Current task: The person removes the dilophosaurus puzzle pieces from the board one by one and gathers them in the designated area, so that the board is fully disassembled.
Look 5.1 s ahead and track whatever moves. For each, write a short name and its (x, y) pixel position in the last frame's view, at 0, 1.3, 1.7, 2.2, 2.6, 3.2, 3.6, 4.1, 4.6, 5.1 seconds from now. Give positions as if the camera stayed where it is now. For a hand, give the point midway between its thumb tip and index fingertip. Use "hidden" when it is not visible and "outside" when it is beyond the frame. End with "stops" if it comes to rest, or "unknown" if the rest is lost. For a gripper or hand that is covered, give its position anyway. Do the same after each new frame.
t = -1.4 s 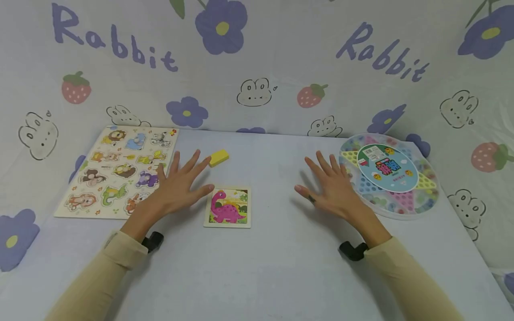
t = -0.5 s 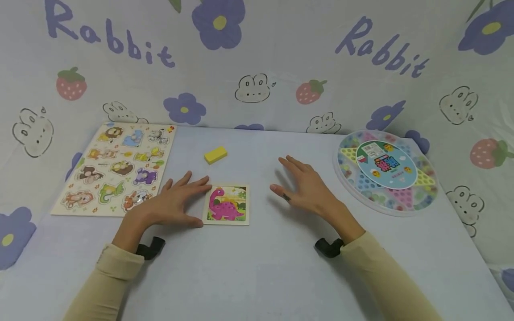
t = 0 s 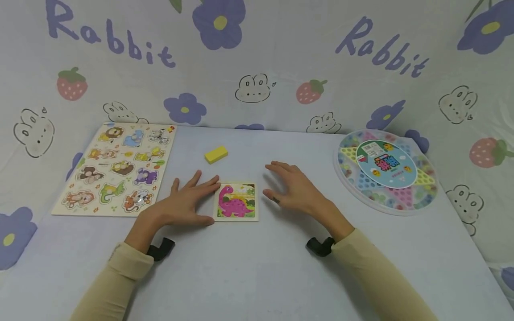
right hand: (268, 178) (234, 185) stops

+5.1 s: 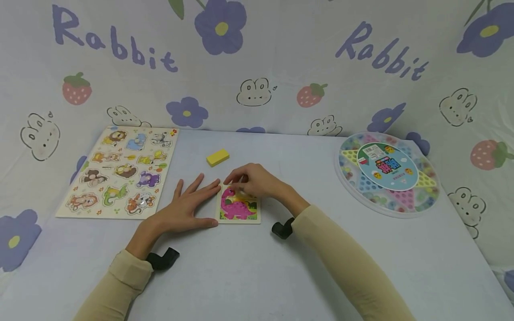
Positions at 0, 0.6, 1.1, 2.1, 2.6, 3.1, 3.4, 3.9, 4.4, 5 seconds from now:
pink dinosaur head puzzle piece: (229, 191) (230, 189) (253, 187) (271, 193) stops
right hand: (235, 185) (238, 181) (259, 180) (275, 186) (275, 186) (269, 183) (257, 184) (245, 190) stops

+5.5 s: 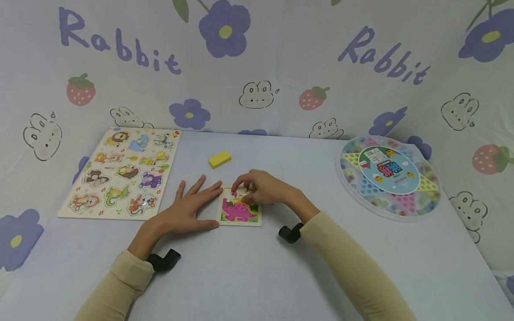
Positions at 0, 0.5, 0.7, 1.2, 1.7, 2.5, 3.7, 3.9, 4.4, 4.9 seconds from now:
cream puzzle piece with pink spot: (239, 193) (238, 192) (239, 192) (239, 191) (243, 190) (282, 193) (287, 197) stops
right hand: (243, 193) (247, 187) (248, 186) (248, 186) (253, 183) (286, 187) (292, 191) (292, 191) (290, 195) (290, 195)

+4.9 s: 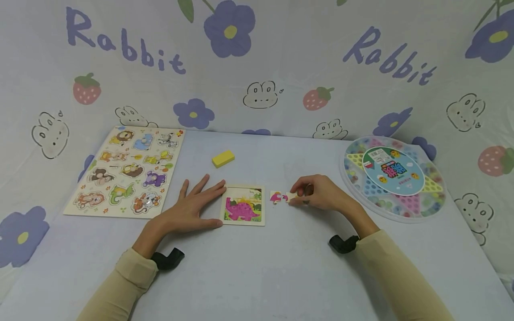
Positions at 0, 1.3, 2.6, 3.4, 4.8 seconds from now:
green foliage corner puzzle piece: (256, 193) (255, 194) (256, 194) (256, 192) (274, 191)
right hand: (293, 195) (259, 197) (258, 197) (261, 187) (279, 185)

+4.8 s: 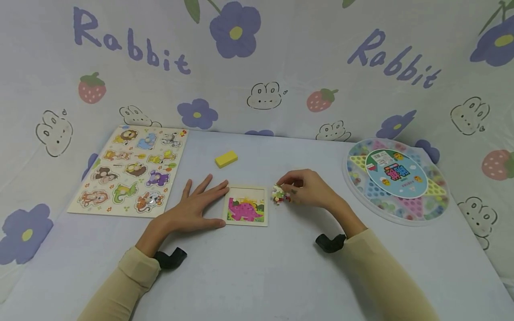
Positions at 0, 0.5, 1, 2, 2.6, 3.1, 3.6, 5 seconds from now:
green foliage corner puzzle piece: (277, 192) (297, 197) (309, 200) (309, 200) (310, 201) hidden hidden (310, 201)
right hand: (282, 186) (300, 189) (311, 192) (312, 193) (311, 193) (294, 190) (263, 194) (248, 199)

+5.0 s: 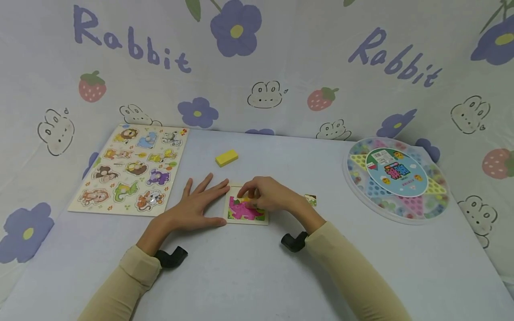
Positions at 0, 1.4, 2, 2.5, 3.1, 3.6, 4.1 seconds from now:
pink dinosaur neck puzzle piece: (235, 203) (235, 202) (236, 200) (259, 198) (277, 206) stops
right hand: (248, 198) (243, 200) (246, 198) (266, 197) (284, 207) stops

